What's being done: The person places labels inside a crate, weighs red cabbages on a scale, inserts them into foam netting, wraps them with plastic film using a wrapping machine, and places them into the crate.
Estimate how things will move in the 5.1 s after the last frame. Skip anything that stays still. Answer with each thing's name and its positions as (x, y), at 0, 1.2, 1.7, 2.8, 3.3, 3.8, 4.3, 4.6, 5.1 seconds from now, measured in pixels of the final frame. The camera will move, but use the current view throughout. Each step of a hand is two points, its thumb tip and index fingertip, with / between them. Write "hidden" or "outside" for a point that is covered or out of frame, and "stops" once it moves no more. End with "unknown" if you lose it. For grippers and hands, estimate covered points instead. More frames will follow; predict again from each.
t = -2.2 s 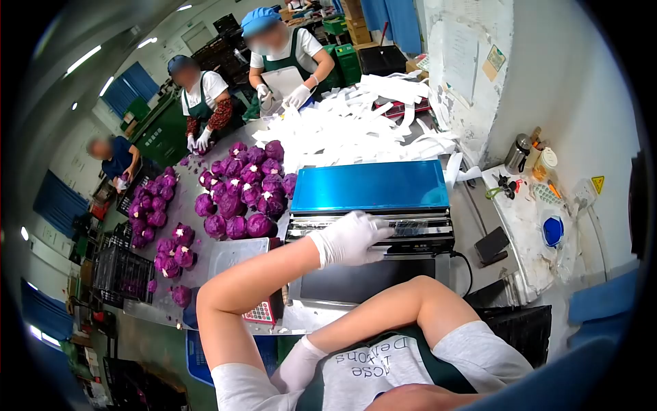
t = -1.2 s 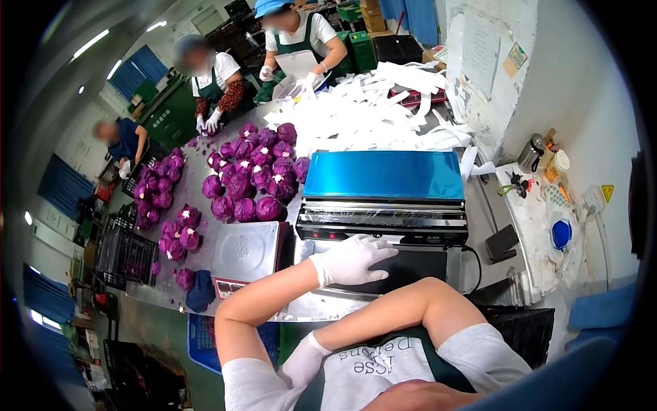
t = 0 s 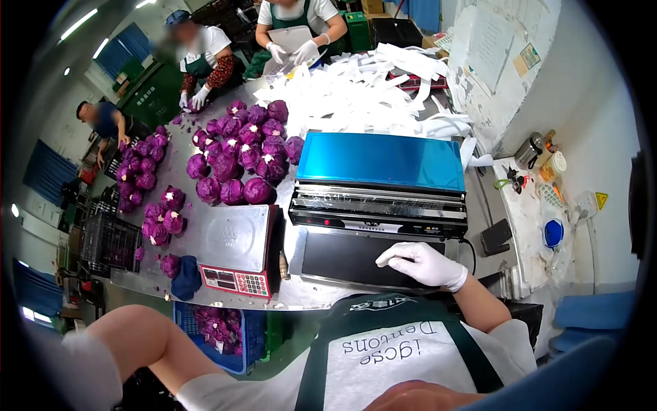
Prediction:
white foam net sleeve: (467, 152) (467, 152) (467, 152) (470, 143) (499, 179) (455, 240) (384, 268) (365, 245) (235, 311)
right hand: (392, 265)/(381, 265) (380, 291)/(372, 288) (391, 295)/(384, 293) (470, 144)/(474, 140) (517, 174)/(515, 170) (466, 228)/(460, 219) (402, 212)/(397, 195) (331, 226)/(319, 224) (223, 277)/(222, 278)

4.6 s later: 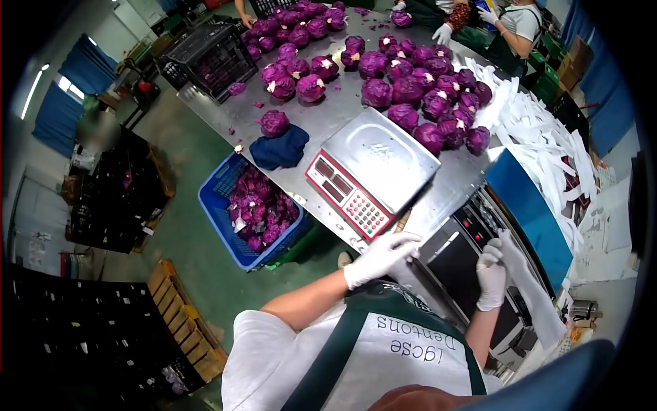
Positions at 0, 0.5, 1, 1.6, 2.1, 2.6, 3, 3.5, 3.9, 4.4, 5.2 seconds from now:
white foam net sleeve: (530, 288) (398, 245) (365, 153) (341, 102) (339, 99) (335, 119) (343, 147) (358, 254) (380, 298) (383, 287) (382, 273)
red cabbage: (273, 75) (273, 75) (273, 75) (273, 75) (275, 75) (259, 75) (320, 74) (387, 157) (394, 149) stops
left hand: (413, 246)/(421, 241) (334, 161)/(339, 154) (346, 68)/(343, 50) (342, 49)/(335, 37) (281, 57)/(268, 60) (248, 65)/(259, 71) (307, 55)/(319, 55) (391, 162)/(400, 133) (395, 160)/(406, 134) (383, 236)/(389, 230) (351, 213)/(356, 211)
right hand: (506, 245)/(501, 234) (390, 200)/(385, 201) (365, 152)/(362, 154) (353, 123)/(353, 123) (351, 114)/(350, 116) (342, 125)/(342, 127) (340, 131)/(338, 132) (364, 185)/(360, 182) (381, 226)/(378, 221) (391, 233)/(391, 230) (366, 216)/(366, 212)

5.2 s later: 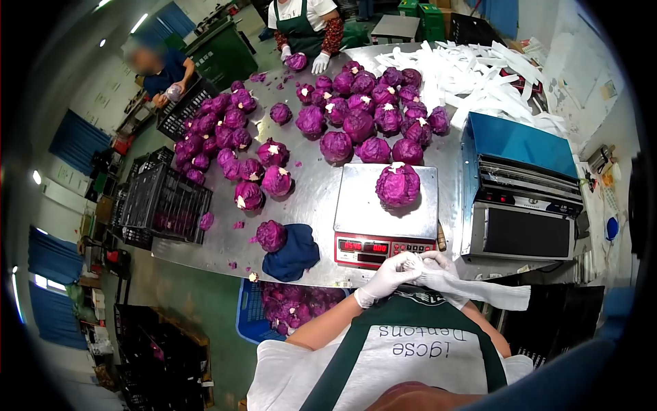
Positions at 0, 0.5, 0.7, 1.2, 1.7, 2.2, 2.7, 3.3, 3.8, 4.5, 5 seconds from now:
white foam net sleeve: (472, 291) (355, 138) (358, 143) (364, 181) (365, 206) stops
black folding crate: (544, 321) (544, 321) (544, 321) (544, 321) (544, 321) (554, 341) (563, 340) (570, 334) (570, 349) (578, 353) (567, 355)
left hand: (418, 271)/(419, 266) (318, 188)/(318, 186) (329, 189)/(329, 186) (348, 210)/(349, 210) (462, 260)/(465, 251) (537, 355)/(540, 349) (560, 332)/(561, 327) (576, 349)/(576, 345) (570, 352)/(571, 348) (582, 342)/(584, 335) (566, 349)/(567, 351)
right hand: (425, 261)/(421, 258) (422, 267)/(414, 266) (421, 271)/(414, 269) (420, 288)/(413, 286) (501, 324)/(498, 318) (574, 361)/(577, 359) (577, 357)/(580, 358) (578, 352)/(584, 351) (582, 352)/(586, 349) unknown

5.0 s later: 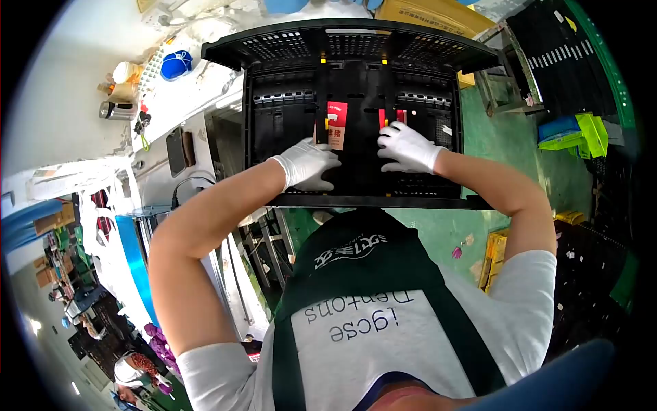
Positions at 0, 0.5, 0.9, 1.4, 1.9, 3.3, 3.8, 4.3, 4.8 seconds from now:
black folding crate: (354, 123) (353, 127) (355, 128) (352, 122) (321, 84) (307, 88) (353, 109) (359, 121) (360, 118)
left hand: (325, 189)/(336, 165) (322, 180)/(312, 171) (263, 149)/(265, 140) (197, 152)/(182, 131) (303, 331)/(306, 335) (315, 324)/(320, 322) (277, 282)/(281, 279) (219, 253)/(209, 233) (274, 264)/(259, 250)
right hand: (384, 170)/(385, 156) (384, 161)/(402, 154) (441, 126)/(443, 122) (410, 125)/(412, 113) (332, 116)/(314, 99) (341, 109)/(333, 101) (400, 122)/(397, 102) (445, 119)/(442, 113) (424, 115)/(442, 116)

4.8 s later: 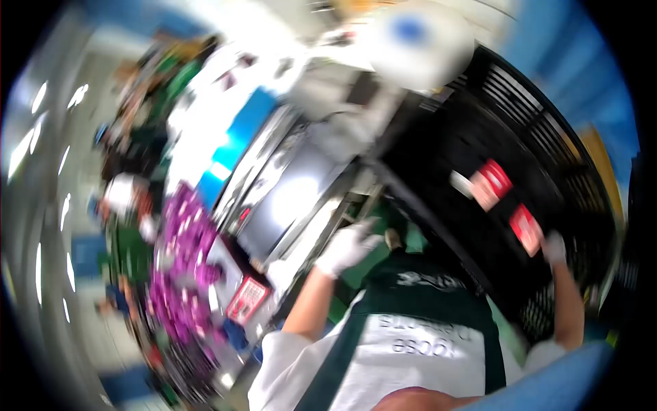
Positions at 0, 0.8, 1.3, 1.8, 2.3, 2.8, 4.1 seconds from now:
white foam net sleeve: (214, 298) (214, 298) (196, 289) (204, 278) (246, 258) (252, 238) (211, 280)
black folding crate: (498, 195) (461, 144) stops
left hand: (377, 239)/(374, 219) (218, 314)/(213, 317) (205, 303)/(203, 301) (197, 284)/(201, 281) (218, 265)/(219, 258) (219, 263)/(225, 260) (201, 295)/(201, 293)
right hand: (539, 235)/(547, 246) (335, 212)/(340, 215) (281, 281)/(283, 276) (202, 273)/(189, 270) (215, 259)/(215, 258) (220, 240)/(220, 244) (211, 256)/(212, 254)

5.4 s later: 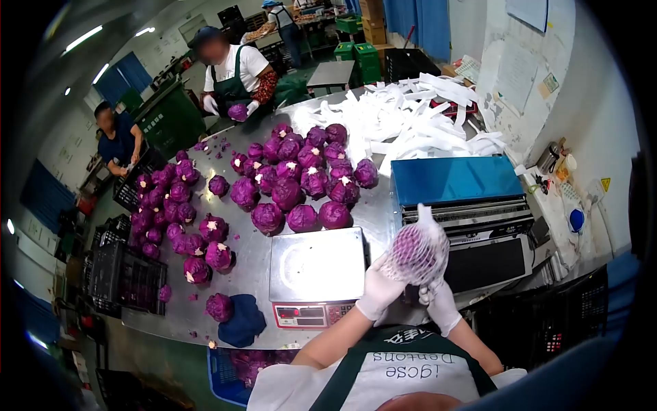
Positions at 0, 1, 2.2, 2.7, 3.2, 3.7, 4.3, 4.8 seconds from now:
white foam net sleeve: (421, 250) (472, 183) (472, 183) (472, 183) (472, 183) (472, 183) (469, 177) (494, 222)
red cabbage: (416, 252) (467, 179) (467, 179) (467, 179) (467, 179) (467, 179) (467, 178) (492, 224)
clear plastic wrapping film: (472, 223) (472, 223) (472, 223) (472, 223) (471, 220) (464, 221) (465, 195) (485, 218)
left hand: (394, 257)/(407, 244) (465, 175)/(473, 187) (335, 226)/(325, 229) (298, 259)/(282, 255) (444, 220)/(456, 216) (448, 219)/(450, 219) (458, 179)/(457, 152) (495, 236)/(490, 221)
right hand: (430, 275)/(425, 277) (507, 193)/(496, 190) (483, 161)/(484, 163) (502, 164)/(498, 161) (517, 209)/(513, 207) (506, 211)/(504, 212) (488, 172)/(479, 152) (518, 223)/(499, 212)

